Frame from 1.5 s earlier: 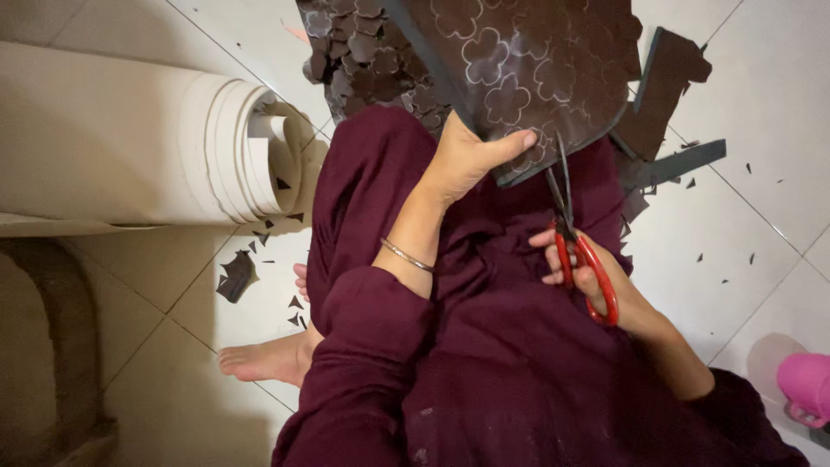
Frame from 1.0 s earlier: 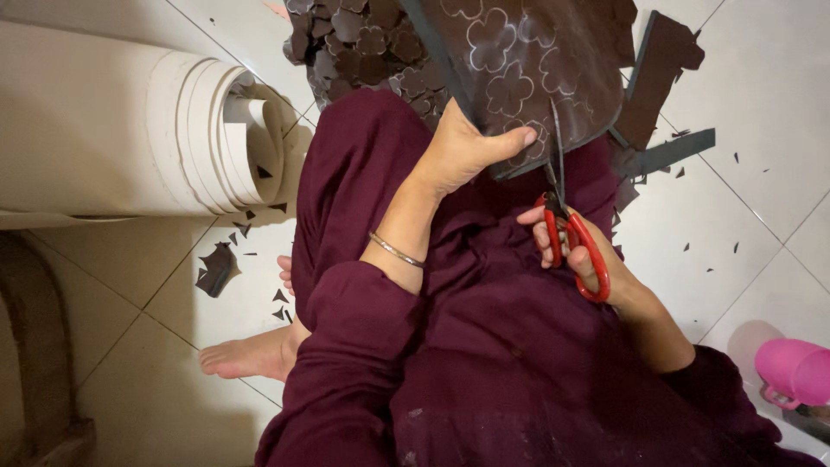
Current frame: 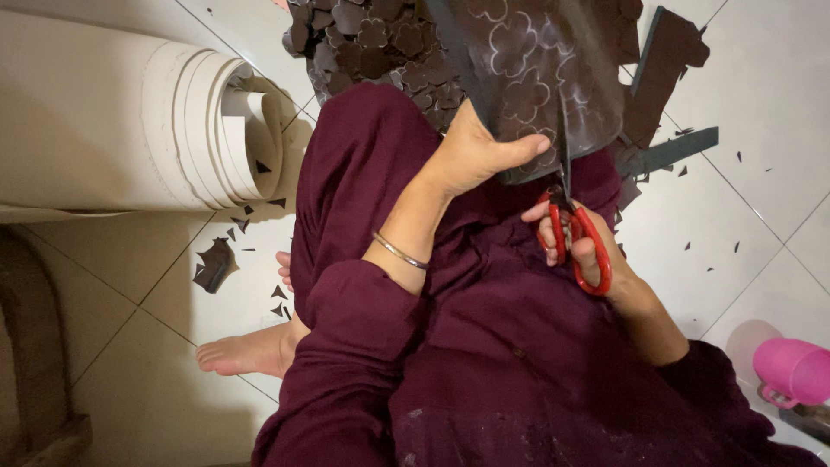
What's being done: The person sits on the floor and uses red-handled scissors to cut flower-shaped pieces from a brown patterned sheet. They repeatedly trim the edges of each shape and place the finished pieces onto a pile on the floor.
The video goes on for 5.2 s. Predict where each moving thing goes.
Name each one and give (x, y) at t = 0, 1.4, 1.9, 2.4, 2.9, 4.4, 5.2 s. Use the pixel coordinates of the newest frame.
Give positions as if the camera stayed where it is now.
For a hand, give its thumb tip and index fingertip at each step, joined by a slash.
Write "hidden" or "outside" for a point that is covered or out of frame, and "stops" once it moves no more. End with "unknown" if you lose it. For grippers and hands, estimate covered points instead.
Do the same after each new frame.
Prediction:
red-handled scissors: (565, 204) (573, 212) (598, 233) (607, 255) (621, 274) (629, 303) (628, 297)
large brown flower-patterned sheet: (534, 67) (571, 86) (606, 106) (617, 118) (616, 120) (593, 134) (650, 158)
left hand: (541, 144)/(533, 79) (544, 183)/(551, 119) (554, 228)/(576, 179) (573, 263)/(592, 238) (578, 300)/(609, 251) (601, 266)/(594, 262) (587, 295)/(571, 288)
right hand: (590, 249)/(530, 218) (591, 260)/(543, 223) (621, 296)/(575, 259) (593, 279)/(573, 270) (603, 283)/(587, 281) (616, 287)/(608, 273) (623, 287)/(621, 267)

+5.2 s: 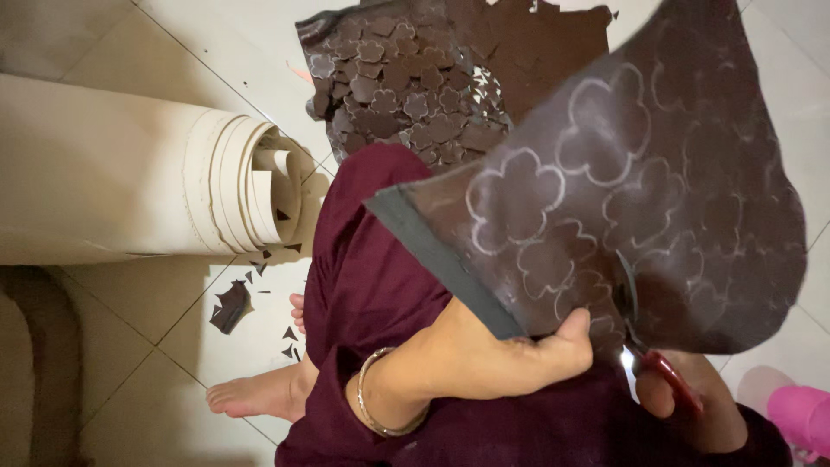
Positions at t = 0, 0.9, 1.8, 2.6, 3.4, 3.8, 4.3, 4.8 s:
red-handled scissors: (635, 342) (636, 334) (637, 338) (632, 347) (613, 332) (617, 330) (613, 315) (630, 312)
large brown flower-patterned sheet: (629, 208) (647, 224) (638, 227) (655, 246) (637, 247) (665, 253) (633, 238) (646, 236)
left hand: (583, 333)/(567, 326) (587, 308)/(579, 287) (599, 314)/(588, 275) (594, 332)/(585, 316) (587, 333)/(614, 189) (543, 303)/(633, 199) (606, 277)/(614, 200) (567, 239)/(631, 204)
right hand: (630, 332)/(627, 312) (631, 336)/(621, 301) (634, 345)/(606, 282) (658, 350)/(622, 285) (645, 355)/(601, 289) (645, 353)/(595, 284) (657, 357)/(602, 285) (667, 358)/(602, 274)

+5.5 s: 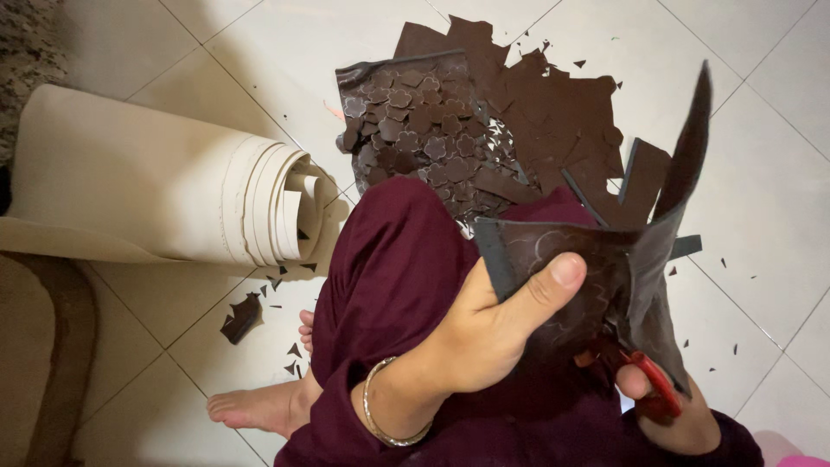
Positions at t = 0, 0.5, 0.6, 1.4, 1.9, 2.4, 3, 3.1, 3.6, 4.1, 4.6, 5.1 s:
red-handled scissors: (622, 348) (623, 342) (626, 343) (615, 337) (606, 324) (609, 285) (711, 211) (732, 209) (739, 241) (635, 256) (629, 268) (617, 292)
large brown flower-patterned sheet: (638, 270) (639, 269) (638, 270) (622, 269) (587, 134) stops
narrow brown flower-patterned strip: hidden hidden hidden hidden (549, 301) (531, 276) (556, 261) (564, 256) (587, 194) (479, 159) (521, 162) (489, 169)
left hand: (571, 260)/(584, 294) (570, 273)/(600, 282) (580, 266)/(599, 291) (586, 270)/(587, 320) (570, 263)/(603, 251) (514, 195)/(577, 183) (504, 281)/(552, 227) (506, 277)/(540, 228) (432, 227)/(479, 187) (513, 229)/(502, 177) (524, 232)/(480, 152) (533, 242)/(478, 137)
right hand: (619, 352)/(610, 308) (628, 357)/(615, 290) (625, 353)/(613, 297) (632, 369)/(591, 330) (637, 364)/(583, 326) (566, 313)/(566, 287) (644, 227)/(632, 222) (656, 225)/(644, 220) (667, 225)/(665, 213) (567, 277)/(560, 261) (557, 280)/(568, 266) unknown

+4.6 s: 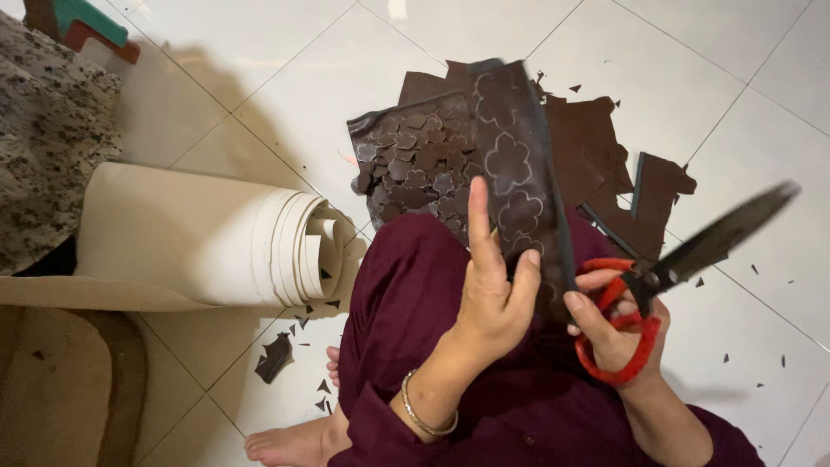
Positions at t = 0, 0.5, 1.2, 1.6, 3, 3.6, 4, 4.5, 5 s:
red-handled scissors: (646, 282) (636, 306) (620, 344) (615, 344) (620, 370) (627, 373) (629, 369) stops
narrow brown flower-patterned strip: (521, 188) (488, 199) (470, 207) (462, 206) (497, 223) (515, 216) (522, 210) (525, 215) (546, 225)
left hand: (529, 254)/(477, 185) (538, 265)/(475, 171) (543, 277)/(442, 177) (531, 275)/(423, 181) (563, 313)/(469, 196) (573, 319)/(492, 190) (577, 323)/(502, 196) (583, 334)/(520, 202) (584, 336)/(539, 210)

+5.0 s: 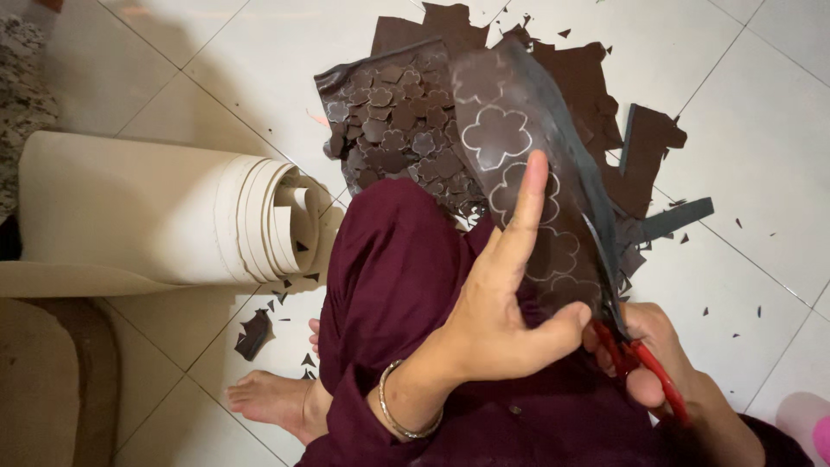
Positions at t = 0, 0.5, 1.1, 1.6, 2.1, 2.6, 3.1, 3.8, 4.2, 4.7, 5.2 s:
red-handled scissors: (616, 327) (611, 334) (607, 335) (608, 324) (606, 319) (602, 307) (599, 299) (605, 314) (616, 325) (615, 324) (612, 310)
narrow brown flower-patterned strip: (534, 188) (528, 176) (539, 187) (553, 196) (559, 206) (563, 210) (561, 215) (566, 238) (579, 256) (575, 264) (574, 265)
left hand: (573, 304)/(526, 172) (575, 283)/(521, 173) (580, 301)/(525, 190) (586, 313)/(544, 201) (579, 317)/(552, 207) (576, 318)/(562, 213) (569, 326)/(566, 221) (567, 266)/(561, 193) (575, 268)/(571, 201) (573, 278)/(573, 209) (571, 283)/(576, 216)
right hand: (632, 368)/(598, 349) (658, 388)/(586, 349) (661, 382)/(586, 353) (662, 378)/(577, 346) (658, 365)/(576, 333) (607, 309)/(578, 323) (663, 355)/(566, 312) (637, 364)/(589, 335) (640, 375)/(579, 339) (644, 369)/(574, 335) (658, 363)/(576, 328)

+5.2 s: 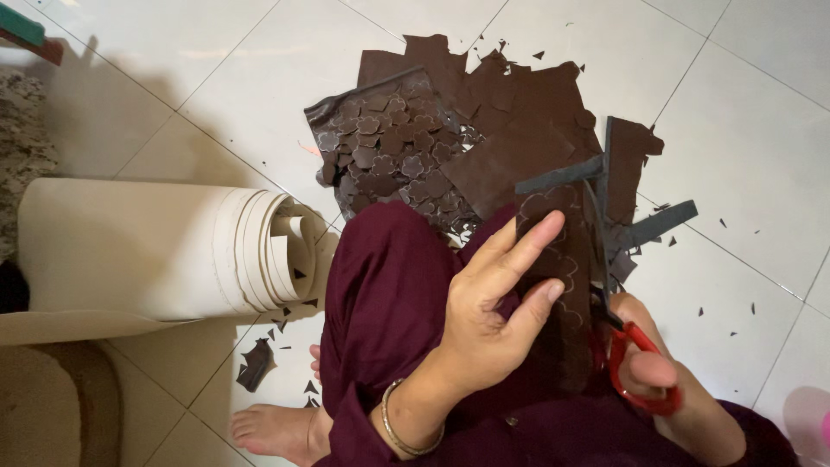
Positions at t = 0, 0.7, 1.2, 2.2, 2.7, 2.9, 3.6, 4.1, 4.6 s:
red-handled scissors: (606, 315) (606, 292) (628, 256) (615, 252) (570, 309) (572, 307) (575, 307) stops
narrow brown flower-patterned strip: (560, 272) (565, 284) (499, 239) (462, 266) (470, 280) (471, 285) (469, 293) (471, 295) (476, 297)
left hand: (560, 290)/(557, 226) (555, 297)/(567, 232) (507, 245)/(461, 179) (515, 259)/(475, 213) (536, 276)/(493, 229) (541, 281)/(497, 232) (541, 288)/(500, 237) (544, 290)/(505, 236) (553, 287)/(515, 238)
right hand: (653, 364)/(574, 336) (676, 338)/(590, 330) (605, 286)/(600, 270) (611, 312)/(570, 249) (597, 380)/(539, 297) (601, 379)/(538, 318) (634, 373)/(576, 347) (638, 372)/(582, 350) (646, 362)/(571, 322)

